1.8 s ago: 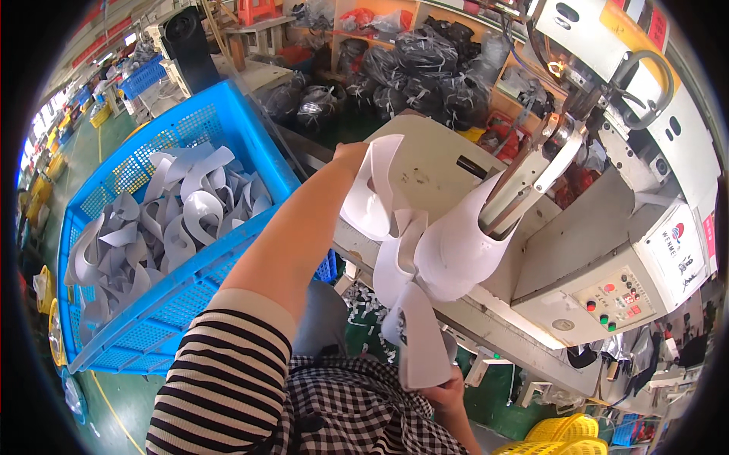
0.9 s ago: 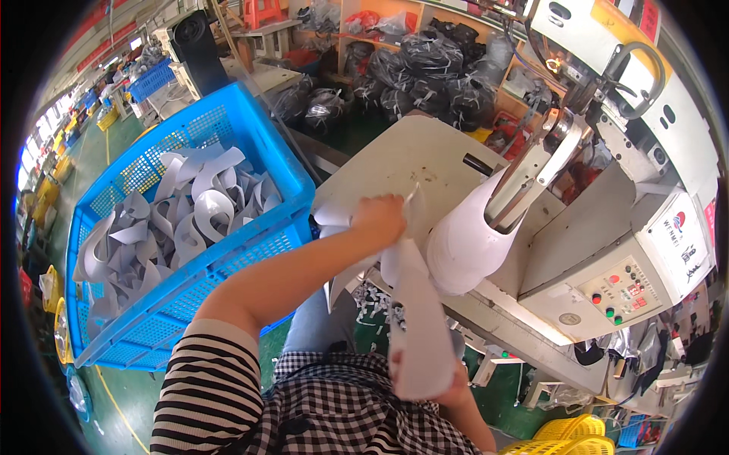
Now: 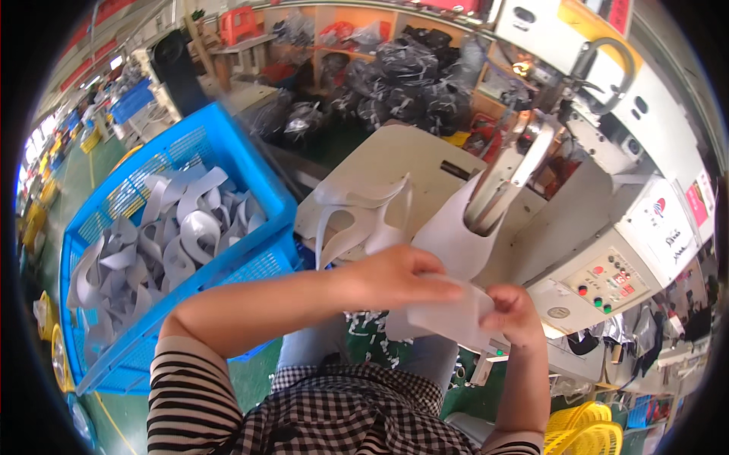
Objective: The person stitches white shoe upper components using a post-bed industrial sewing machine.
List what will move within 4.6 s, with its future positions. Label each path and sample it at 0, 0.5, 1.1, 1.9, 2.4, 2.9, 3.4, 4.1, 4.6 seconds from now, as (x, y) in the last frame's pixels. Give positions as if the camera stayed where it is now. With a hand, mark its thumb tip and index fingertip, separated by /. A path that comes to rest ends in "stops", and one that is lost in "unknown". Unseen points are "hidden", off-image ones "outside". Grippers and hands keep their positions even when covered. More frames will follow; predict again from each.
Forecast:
white shoe upper: (442, 309) (510, 175) (506, 162) (501, 176) (496, 197) (481, 216) (460, 238) (456, 232) (456, 232)
white shoe upper: (345, 210) (345, 210) (345, 210) (345, 210) (345, 210) (345, 210) (345, 210) (325, 211) (330, 200)
white shoe upper: (387, 227) (387, 227) (387, 227) (387, 227) (387, 227) (387, 227) (387, 227) (387, 227) (316, 205)
left hand: (456, 296)/(438, 292) (509, 117)/(505, 120) (504, 101)/(511, 111) (493, 109)/(498, 127) (479, 133)/(493, 153) (455, 163)/(464, 182) (440, 191)/(432, 197) (382, 262)/(382, 231) (385, 269)/(386, 245)
right hand: (481, 327)/(473, 305) (554, 158)/(549, 155) (553, 144)/(540, 133) (549, 153)/(539, 163) (547, 171)/(528, 173) (521, 200)/(502, 196) (508, 210)/(503, 216) (357, 207)/(358, 187) (372, 160)/(367, 157)

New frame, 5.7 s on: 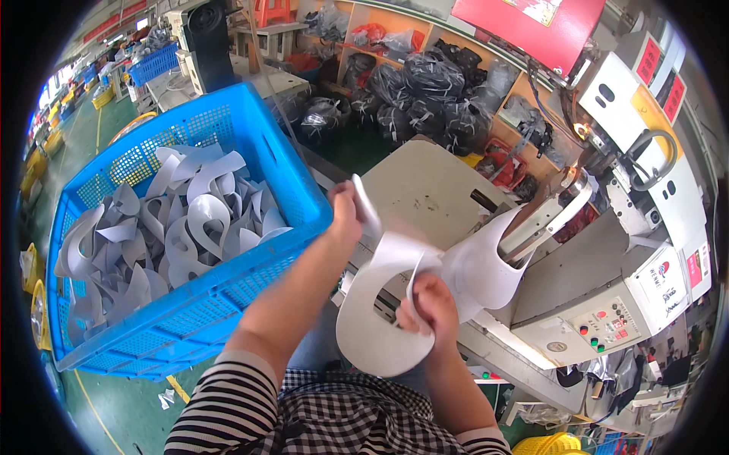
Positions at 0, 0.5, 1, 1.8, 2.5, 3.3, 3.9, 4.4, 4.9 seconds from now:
white shoe upper: (378, 307) (443, 315) (433, 308) (406, 386) (497, 385) (476, 338) (555, 275) (564, 215) (556, 213)
white shoe upper: (393, 267) (409, 306) (392, 283) (407, 253) (393, 306) (428, 279) stops
white shoe upper: (367, 210) (407, 221) (374, 227) (344, 196) (444, 191) (429, 231) stops
left hand: (357, 185)/(355, 184) (410, 285)/(417, 264) (394, 298)/(401, 281) (356, 208)/(367, 224) (426, 229)/(424, 222) (452, 322)/(447, 301) (561, 230)/(540, 231) (553, 157)/(551, 162) (549, 151)/(549, 158)
right hand: (425, 298)/(420, 293) (443, 319)/(445, 312) (414, 327)/(447, 297) (415, 402)/(414, 399) (533, 367)/(527, 363) (506, 340)/(511, 335) (579, 262)/(574, 252) (591, 206)/(588, 205) (588, 205)/(584, 208)

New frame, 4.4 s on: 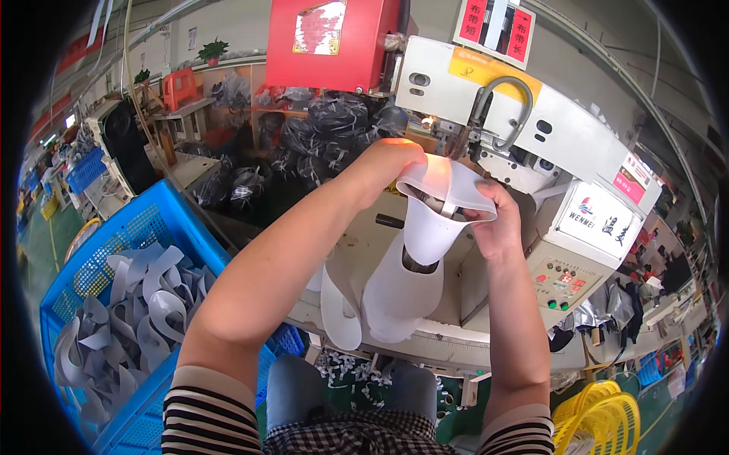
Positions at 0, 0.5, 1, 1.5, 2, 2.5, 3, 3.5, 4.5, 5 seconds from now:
white shoe upper: (440, 210) (438, 211) (433, 223) (433, 231) (422, 250) (419, 280) (406, 282) stops
white shoe upper: (341, 309) (341, 309) (341, 309) (341, 309) (341, 309) (341, 309) (341, 309) (310, 330) (401, 288) (439, 212)
white shoe upper: (302, 276) (302, 276) (302, 276) (302, 276) (302, 276) (302, 276) (316, 261) (321, 280) (296, 331) (398, 208)
left hand: (422, 160)/(422, 164) (422, 154)/(427, 159) (417, 161)/(425, 179) (414, 164)/(424, 184) (401, 192)/(410, 207) (389, 231)/(370, 224) (326, 279)/(319, 277) (309, 332)/(312, 323) (378, 290)/(384, 268) (418, 166)/(412, 162)
right hand: (485, 185)/(482, 185) (484, 185)/(480, 189) (478, 204)/(471, 211) (475, 207)/(468, 213) (462, 218)/(450, 223) (452, 253)/(457, 257) (377, 335)/(380, 327) (350, 328)/(355, 305) (439, 305)/(428, 281) (481, 184)/(472, 181)

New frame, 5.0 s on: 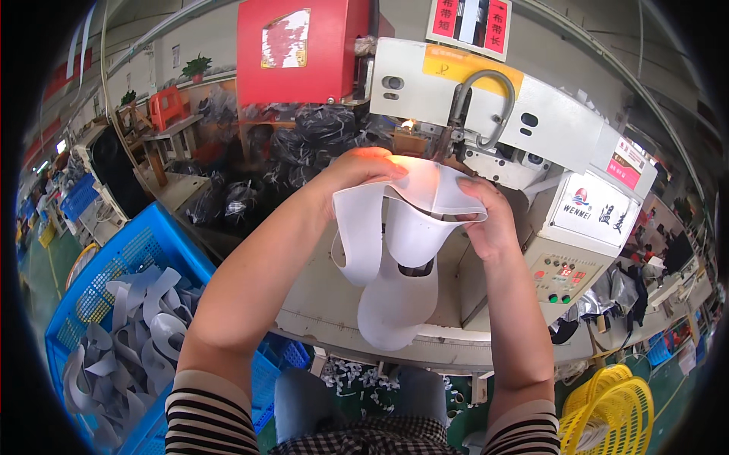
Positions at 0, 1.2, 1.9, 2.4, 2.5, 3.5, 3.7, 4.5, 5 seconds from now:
white shoe upper: (427, 216) (423, 232) (423, 257) (409, 287) (405, 289) (398, 300) stops
white shoe upper: (359, 233) (370, 248) (377, 284) (356, 306) (347, 315) (430, 220) (427, 220) (420, 238) (413, 251)
left hand: (402, 171)/(397, 167) (399, 172)/(401, 196) (390, 211)/(402, 220) (384, 244)/(385, 256) (376, 257)/(376, 267) (403, 160)/(403, 164) (403, 160)/(408, 162) (395, 171)/(401, 192) (393, 185)/(406, 199)
right hand: (469, 183)/(461, 181) (462, 200)/(457, 211) (458, 215)/(442, 223) (442, 244)/(446, 252) (444, 257)/(453, 260) (471, 179)/(464, 178) (471, 180)/(458, 176) (464, 198)/(455, 207) (464, 204)/(448, 210)

